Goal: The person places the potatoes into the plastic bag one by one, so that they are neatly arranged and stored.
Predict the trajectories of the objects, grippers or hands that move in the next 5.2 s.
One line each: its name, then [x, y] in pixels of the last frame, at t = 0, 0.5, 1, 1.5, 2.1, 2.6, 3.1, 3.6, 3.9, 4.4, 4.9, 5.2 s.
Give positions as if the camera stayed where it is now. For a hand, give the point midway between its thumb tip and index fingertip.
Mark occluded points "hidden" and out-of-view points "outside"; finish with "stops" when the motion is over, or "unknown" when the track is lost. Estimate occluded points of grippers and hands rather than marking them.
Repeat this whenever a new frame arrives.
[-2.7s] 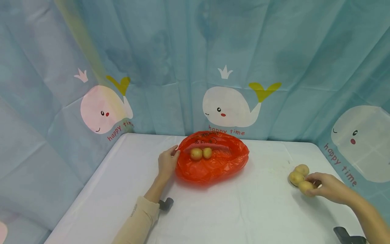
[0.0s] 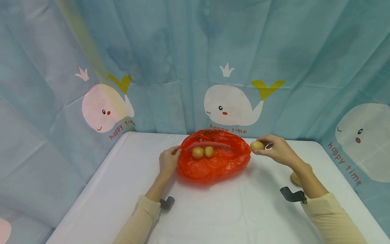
yellow potato: [257, 147] [248, 145] [238, 143] [229, 142] [222, 147] [220, 150] stops
right hand: [252, 148] [243, 146] [233, 144] [223, 144] [217, 149] [214, 152] [213, 154] [214, 153] [214, 152] [214, 146] [221, 143] [227, 143]

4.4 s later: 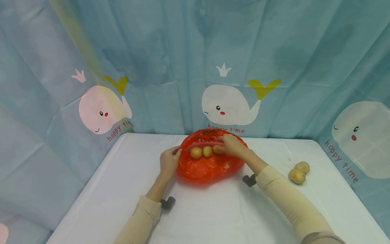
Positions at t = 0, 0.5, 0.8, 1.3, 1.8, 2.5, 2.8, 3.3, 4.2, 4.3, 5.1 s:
right hand: [212, 146] [219, 143] [225, 142] [240, 141] [255, 142] [270, 147] [274, 150] [284, 159] [294, 170] [294, 171] [293, 175]

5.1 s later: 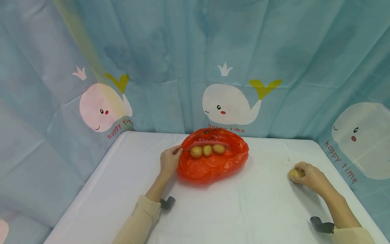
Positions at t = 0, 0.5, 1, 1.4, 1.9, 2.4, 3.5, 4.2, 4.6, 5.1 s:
yellow potato: [296, 176] [296, 176] [297, 176] [297, 176] [295, 175] [291, 170] [274, 156] [265, 149] [260, 147] [250, 144]
right hand: [293, 175] [293, 176] [293, 178] [293, 178] [291, 175] [289, 170] [272, 155] [262, 149] [257, 146] [247, 145]

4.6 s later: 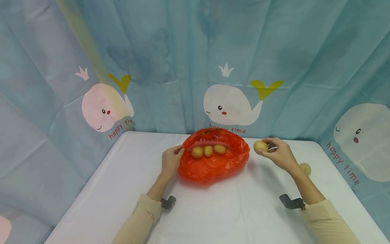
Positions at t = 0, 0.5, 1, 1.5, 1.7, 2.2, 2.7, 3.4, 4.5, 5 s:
yellow potato: [261, 147] [251, 145] [240, 144] [230, 144] [225, 145] [213, 151] [204, 157] [200, 164] stops
right hand: [258, 147] [248, 145] [237, 144] [226, 145] [220, 146] [208, 152] [198, 158] [192, 164] [194, 164] [202, 160]

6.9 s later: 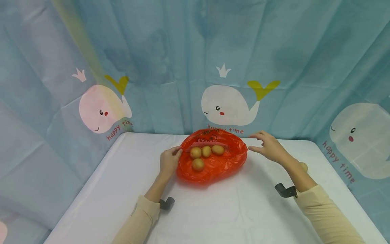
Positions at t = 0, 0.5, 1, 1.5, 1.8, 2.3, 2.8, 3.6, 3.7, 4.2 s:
right hand: [247, 144] [260, 142] [273, 144] [282, 149] [286, 153] [292, 158] [297, 161] [300, 165] stops

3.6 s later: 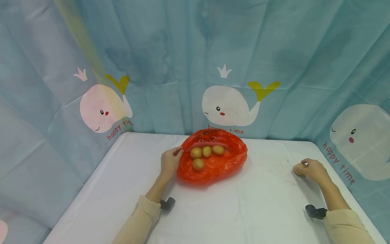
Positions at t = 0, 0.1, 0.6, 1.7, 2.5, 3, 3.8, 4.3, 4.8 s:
yellow potato: [300, 169] [300, 169] [298, 169] [294, 165] [290, 159] [286, 155] [275, 149] [266, 145] [257, 143]
right hand: [300, 166] [299, 166] [300, 166] [293, 162] [288, 158] [283, 153] [271, 148] [262, 145] [252, 143]

